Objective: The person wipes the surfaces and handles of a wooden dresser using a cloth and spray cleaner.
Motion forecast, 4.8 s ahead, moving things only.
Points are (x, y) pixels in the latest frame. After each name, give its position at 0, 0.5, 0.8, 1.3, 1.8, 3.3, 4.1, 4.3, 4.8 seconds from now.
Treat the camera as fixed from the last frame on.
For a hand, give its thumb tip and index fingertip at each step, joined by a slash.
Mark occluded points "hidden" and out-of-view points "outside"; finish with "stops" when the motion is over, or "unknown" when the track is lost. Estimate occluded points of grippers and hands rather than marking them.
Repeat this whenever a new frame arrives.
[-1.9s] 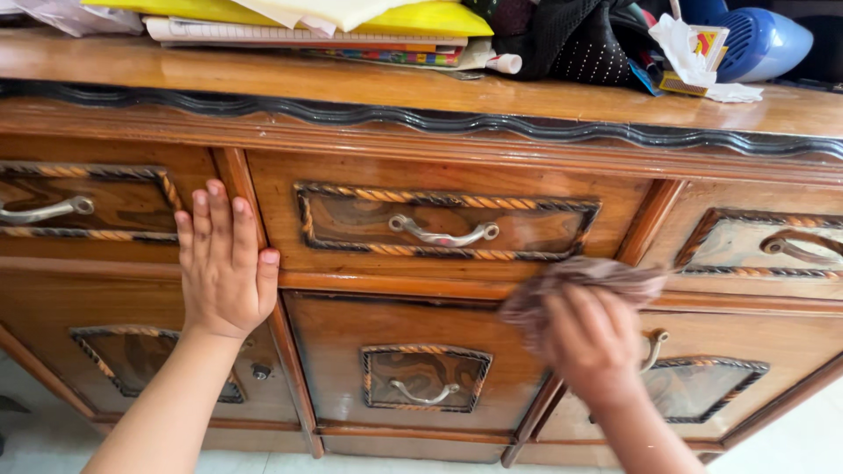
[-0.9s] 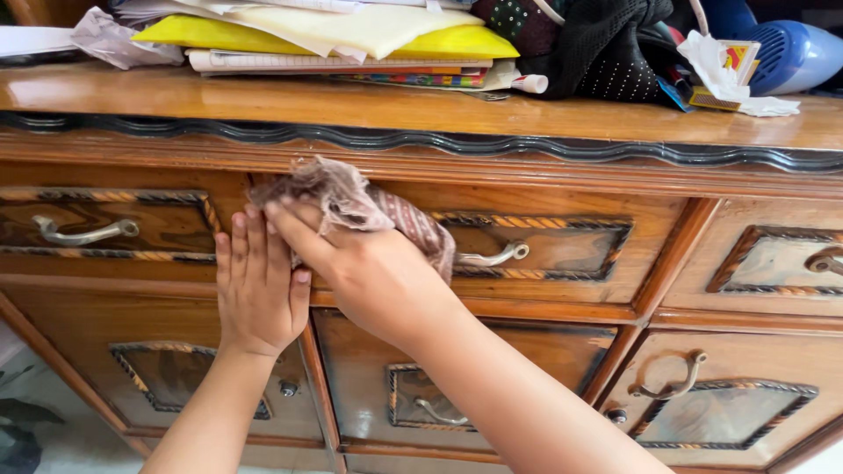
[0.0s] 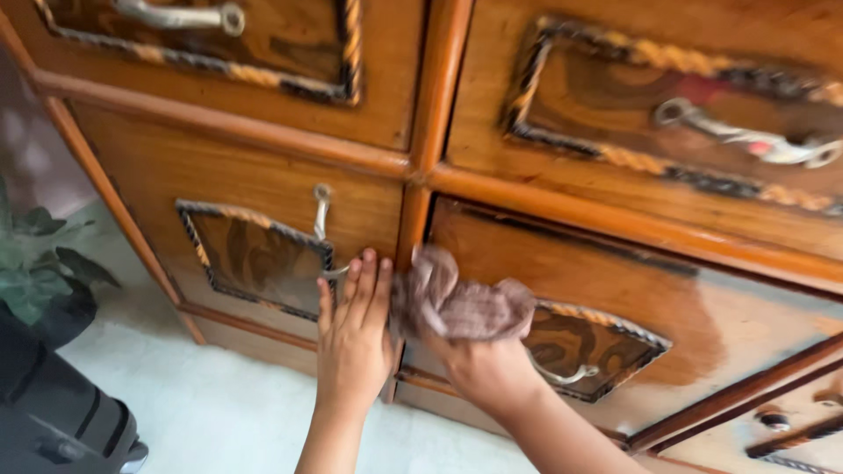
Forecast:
brown patterned cloth: (461, 303) (449, 280) (435, 282) (425, 378) (429, 365) (430, 394) (440, 394) (447, 406) (452, 407)
left hand: (381, 320)/(383, 265) (384, 304)/(379, 259) (391, 308)/(382, 260) (379, 304)/(384, 259) (373, 308)/(382, 262) (396, 300)/(371, 266) (429, 339)/(405, 313) stops
right hand: (451, 349)/(424, 310) (467, 284)/(454, 256) (441, 295)/(431, 257) (427, 413)/(412, 381) (452, 387)/(434, 358) (457, 415)/(433, 391) (446, 411)/(420, 386) (479, 423)/(450, 398) (480, 419)/(443, 398)

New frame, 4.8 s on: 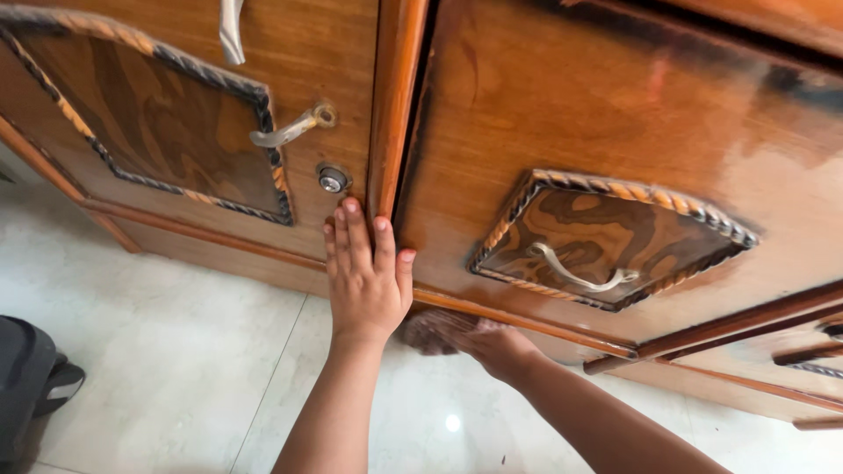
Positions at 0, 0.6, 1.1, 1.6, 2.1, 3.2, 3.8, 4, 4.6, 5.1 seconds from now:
brown patterned cloth: (441, 332) (442, 329) (573, 367) (618, 356) (462, 360) (522, 399) stops
blue spray cleaner bottle: hidden hidden outside outside outside outside (699, 404) (576, 377) (508, 401) (504, 392)
left hand: (410, 251)/(381, 216) (413, 250)/(382, 216) (411, 251)/(379, 217) (413, 250)/(383, 213) (416, 256)/(385, 218) (573, 316)/(545, 259) outside/(665, 340) outside/(630, 336) (575, 397)/(561, 369) (557, 382)/(545, 363)
right hand: (469, 342)/(427, 321) (479, 346)/(449, 322) (592, 385)/(565, 361) (608, 376)/(603, 339) (474, 399)/(454, 361) outside (830, 416)/outside (663, 389)/(693, 359) (547, 393)/(546, 343) (527, 384)/(526, 349)

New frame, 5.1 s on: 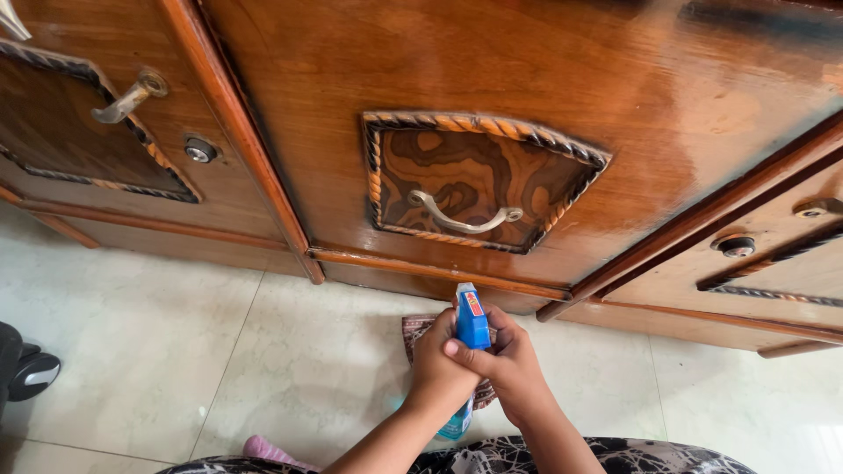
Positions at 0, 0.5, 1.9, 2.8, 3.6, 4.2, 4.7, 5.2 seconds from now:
brown patterned cloth: (445, 355) (445, 355) (445, 355) (464, 366) (491, 301) (356, 273) (372, 281) (387, 279)
blue spray cleaner bottle: (464, 362) (432, 358) (317, 309) (240, 285) (219, 287) stops
left hand: (488, 345)/(479, 328) (444, 322)/(440, 313) (343, 297)/(320, 270) (259, 267)/(182, 258) (286, 240)/(260, 206) (270, 233)/(278, 230) (259, 234)/(277, 231) (257, 235)/(275, 230)
right hand: (450, 348)/(457, 316) (409, 333)/(414, 307) (360, 318)/(373, 302) (451, 376)/(438, 352) (481, 318)/(489, 283) (328, 286)/(323, 252) (362, 287)/(356, 257) (374, 294)/(369, 270)

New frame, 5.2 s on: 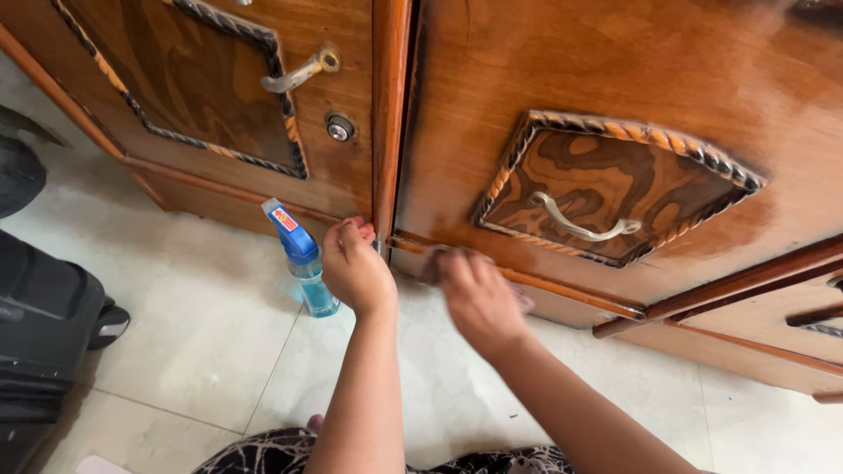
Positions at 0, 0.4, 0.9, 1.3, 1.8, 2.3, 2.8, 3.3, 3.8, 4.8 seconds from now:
brown patterned cloth: (468, 276) (444, 271) (573, 308) (495, 287) (469, 278) (613, 327) (606, 329) (437, 279) outside (383, 3)
left hand: (344, 221)/(357, 218) (341, 222)/(359, 222) (340, 223)/(352, 220) (337, 222)/(360, 224) (341, 219)/(363, 221) (346, 221)/(364, 224) (347, 231)/(369, 224) (325, 229)/(374, 224) (342, 207)/(368, 193) (247, 189)/(366, 138)
right hand: (451, 291)/(447, 266) (430, 284)/(425, 252) (569, 321)/(560, 286) (485, 303)/(481, 276) (458, 290)/(459, 264) (617, 335)/(606, 303) (606, 330)/(610, 301) (459, 272)/(443, 238) outside (382, 112)/(420, 16)

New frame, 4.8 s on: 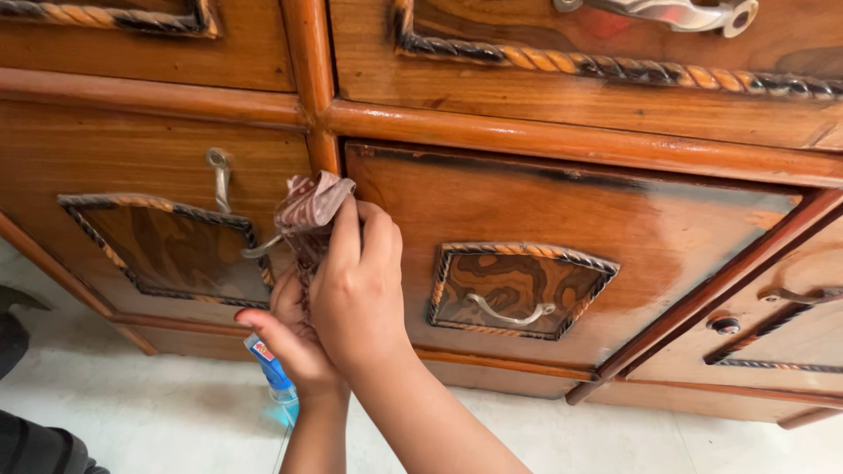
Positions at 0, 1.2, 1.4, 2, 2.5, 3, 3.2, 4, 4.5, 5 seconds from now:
brown patterned cloth: (311, 224) (339, 323) (334, 248) (517, 299) (405, 307) (557, 314) (559, 307) (592, 326) (610, 329) (584, 407)
left hand: (239, 318)/(328, 257) (238, 303)/(321, 250) (236, 304)/(321, 248) (241, 308)/(324, 251) (242, 310)/(324, 252) (239, 307)/(322, 251) (241, 308)/(320, 252) (479, 329)/(446, 272) (471, 335)/(444, 278) (375, 310)/(343, 263)
right hand: (333, 247)/(348, 188) (384, 342)/(376, 313) (382, 242)/(373, 203) (555, 280)/(547, 243) (453, 286)/(430, 248) (610, 299)/(610, 257) (604, 292)/(602, 250) (621, 315)/(623, 262) (589, 304)/(584, 256) (580, 386)/(575, 346)

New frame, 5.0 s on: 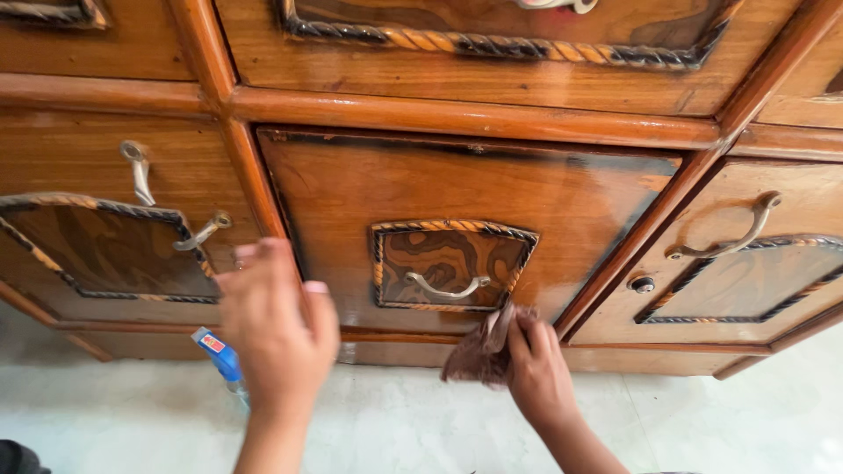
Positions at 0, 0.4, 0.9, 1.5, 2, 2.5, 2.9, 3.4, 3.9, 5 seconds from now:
brown patterned cloth: (485, 349) (465, 411) (544, 425) (544, 425) (544, 425) (544, 425) (544, 425) (460, 408) (464, 407) (470, 409)
blue spray cleaner bottle: (229, 371) (253, 376) (248, 382) (450, 347) (491, 355) (491, 364) (409, 375) (269, 371) (251, 382) (277, 383)
left hand: (311, 287)/(276, 243) (276, 343)/(205, 331) (250, 350)/(224, 361) (479, 343)/(446, 297) (505, 437)/(465, 289) (503, 434)/(475, 297) (427, 400)/(428, 347) (289, 381)/(278, 347) (276, 377)/(253, 365) (425, 330)/(414, 294)
right hand: (518, 351)/(511, 315) (467, 420)/(464, 386) (417, 403)/(424, 364) (432, 351)/(464, 300) (476, 299)/(492, 288) (478, 306)/(498, 293) (377, 377)/(421, 313) (447, 431)/(458, 387) (450, 450)/(457, 395) (471, 431)/(461, 405)

